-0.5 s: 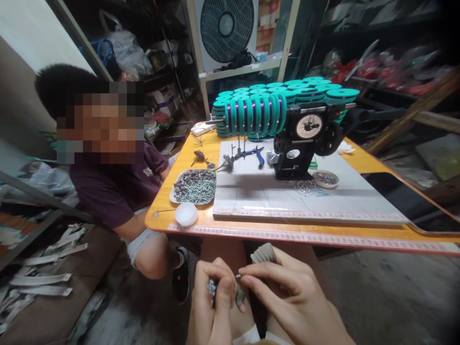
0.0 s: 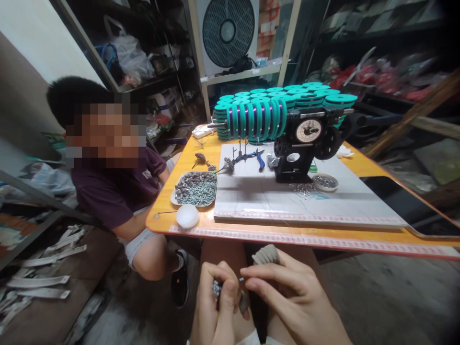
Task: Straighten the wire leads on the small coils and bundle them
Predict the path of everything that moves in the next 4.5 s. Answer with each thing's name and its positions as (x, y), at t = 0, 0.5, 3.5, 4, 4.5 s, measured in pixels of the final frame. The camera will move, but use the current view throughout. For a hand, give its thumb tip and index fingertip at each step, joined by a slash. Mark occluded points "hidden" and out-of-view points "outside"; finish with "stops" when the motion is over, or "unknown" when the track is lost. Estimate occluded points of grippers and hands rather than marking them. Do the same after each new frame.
gray ribbed strip: (265, 255) (255, 260) hidden hidden hidden
left hand: (226, 276)/(232, 293) (226, 270)/(227, 278) unknown
right hand: (249, 277)/(240, 276) (245, 288)/(244, 301) (255, 155)/(257, 152) (247, 160)/(248, 156) (260, 197)/(259, 212)

